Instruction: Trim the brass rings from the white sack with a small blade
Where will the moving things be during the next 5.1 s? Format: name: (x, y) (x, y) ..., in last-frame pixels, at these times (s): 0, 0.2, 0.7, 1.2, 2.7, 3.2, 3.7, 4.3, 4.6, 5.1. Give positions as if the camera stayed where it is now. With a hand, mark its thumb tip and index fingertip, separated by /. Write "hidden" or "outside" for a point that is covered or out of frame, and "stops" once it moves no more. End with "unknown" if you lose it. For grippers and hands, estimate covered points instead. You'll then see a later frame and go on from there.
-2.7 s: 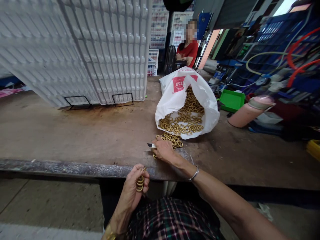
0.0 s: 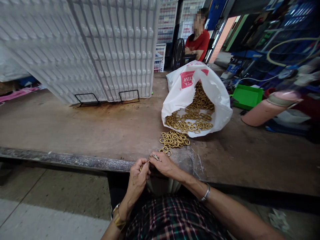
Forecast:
small blade with white handle: (155, 157) (155, 157) (156, 161) (154, 161) (171, 151) (169, 153) (165, 153) (163, 153) (159, 163) (159, 156)
brass ring: hidden hidden hidden hidden (162, 153) (159, 155) (158, 159) (156, 159) (155, 160) (159, 166)
left hand: (150, 162)/(151, 165) (150, 162)/(150, 167) (148, 162)/(148, 168) (151, 166)/(151, 175) (156, 156)/(154, 156) (157, 155)/(158, 159) (159, 158)/(159, 162) (157, 159)/(156, 164) (155, 159)/(154, 165) (159, 166)/(157, 174)
right hand: (150, 158)/(154, 164) (150, 158)/(154, 165) (155, 162)/(152, 164) (158, 165)/(155, 163) (169, 152)/(164, 150) (162, 154)/(164, 163) (159, 155)/(162, 160) (158, 154)/(157, 160) (163, 165)/(157, 166) (165, 163)/(160, 159)

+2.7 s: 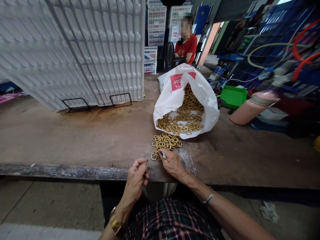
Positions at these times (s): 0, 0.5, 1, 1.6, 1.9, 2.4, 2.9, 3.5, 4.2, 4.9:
small blade with white handle: (163, 155) (161, 157) (157, 158) (155, 158) (152, 168) (152, 161) (154, 155) (155, 152) (152, 158) (151, 160)
small bunch of brass rings: hidden (141, 169) hidden hidden hidden hidden (138, 183) (136, 179) (134, 173) (140, 182)
brass ring: (154, 157) (151, 160) (150, 164) (148, 165) (147, 166) (150, 172) (141, 170) hidden hidden hidden
brass ring: hidden hidden hidden hidden hidden hidden hidden (151, 157) (144, 163) (144, 166)
left hand: (147, 162)/(146, 162) (149, 161)/(150, 164) (150, 163)/(151, 168) (148, 165)/(148, 170) (146, 165)/(146, 170) (149, 173)/(148, 181) (142, 168)/(141, 172) (139, 166)/(138, 168) (143, 164)/(143, 169) (144, 166)/(144, 170)
right hand: (161, 156)/(157, 154) (154, 158)/(156, 168) (151, 160)/(154, 165) (150, 159)/(149, 165) (155, 170)/(150, 171) (158, 167)/(153, 164) (154, 158)/(154, 153) (152, 155)/(153, 156) (145, 160)/(146, 163) (145, 161)/(147, 168)

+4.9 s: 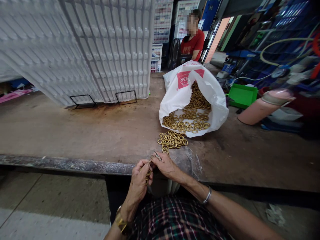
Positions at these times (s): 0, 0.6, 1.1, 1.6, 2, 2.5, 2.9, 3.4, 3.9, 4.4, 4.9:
small blade with white handle: (158, 157) (155, 164) (153, 166) (168, 153) (167, 152) (168, 151) (163, 154) (160, 156) (161, 155) (156, 163) (157, 160)
small bunch of brass rings: (147, 177) (140, 171) (140, 174) (147, 180) (147, 176) (149, 168) (143, 167) (142, 168) (142, 169) (141, 170) (141, 176)
brass ring: hidden hidden hidden hidden (165, 153) (159, 153) (153, 159) (152, 161) (152, 160) (151, 162) (152, 167)
left hand: (151, 162)/(151, 166) (148, 162)/(149, 167) (150, 166)/(150, 173) (150, 164)/(151, 168) (148, 162)/(151, 165) (152, 157)/(150, 157) (152, 159)/(153, 164) (153, 161)/(154, 165) (151, 161)/(152, 166) (151, 161)/(152, 168) (151, 167)/(153, 174)
right hand: (151, 157)/(154, 165) (157, 166)/(151, 165) (158, 166)/(154, 164) (169, 155)/(166, 149) (171, 154)/(165, 149) (163, 151)/(162, 157) (155, 155)/(157, 164) (153, 157)/(156, 163) (156, 156)/(154, 161) (157, 166)/(153, 166) (163, 166)/(158, 163)

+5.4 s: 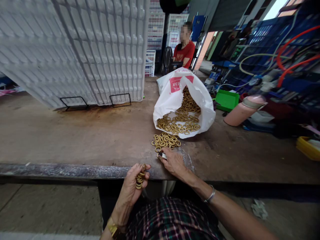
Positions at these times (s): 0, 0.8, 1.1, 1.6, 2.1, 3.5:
small blade with white handle: (162, 155) (158, 160) (156, 162) (154, 160) (153, 161) (154, 163)
small bunch of brass rings: (140, 179) (133, 170) (136, 171) hidden hidden (138, 189)
brass ring: (159, 155) (150, 161) (147, 163) (147, 165) (146, 165) (152, 182)
left hand: (142, 164)/(143, 168) (144, 163)/(142, 162) (146, 163)/(147, 166) (148, 165)/(150, 166) (146, 165)/(148, 170) (150, 183)/(153, 192)
right hand: (161, 156)/(160, 153) (154, 160)/(153, 161) (151, 161)/(151, 162) (148, 160)/(150, 164) (148, 160)/(148, 164) (159, 166)/(155, 164)

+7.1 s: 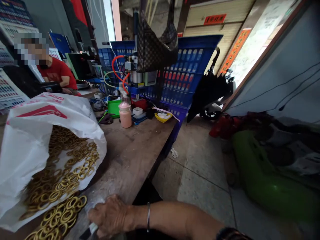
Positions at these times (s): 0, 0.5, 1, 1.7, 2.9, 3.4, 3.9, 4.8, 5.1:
small blade with white handle: (90, 231) (87, 230) (97, 221) (98, 220) outside outside outside outside outside
right hand: (92, 234)/(93, 219) (92, 231)/(93, 223) (104, 215)/(96, 218) (103, 215)/(96, 219) outside outside outside outside outside

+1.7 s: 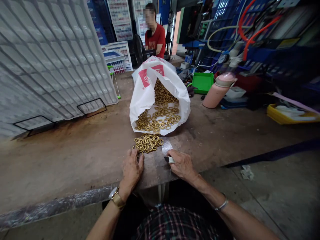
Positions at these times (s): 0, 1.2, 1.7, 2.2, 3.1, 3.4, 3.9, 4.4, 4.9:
small blade with white handle: (169, 159) (153, 174) (153, 167) (155, 167) (148, 158) (142, 153) (144, 154) (151, 160) (151, 164)
brass ring: (138, 154) (144, 178) (145, 173) (145, 174) (141, 181) (135, 181) (132, 188) hidden hidden
brass ring: hidden hidden hidden hidden hidden hidden (141, 153) (145, 167) (145, 170)
left hand: (141, 155)/(140, 151) (145, 175)/(144, 171) (144, 174)/(147, 178) (143, 177)/(145, 180) (140, 181)/(143, 185) (135, 178)/(136, 174) (133, 175)/(134, 178) (142, 174)/(145, 166) (145, 173)/(149, 173)
right hand: (173, 160)/(167, 157) (143, 176)/(143, 177) (144, 167)/(148, 176) (149, 167)/(148, 172) (153, 162)/(147, 156) (145, 155)/(142, 149) (146, 155)/(144, 151) (148, 165)/(148, 165) (145, 167)/(147, 170)

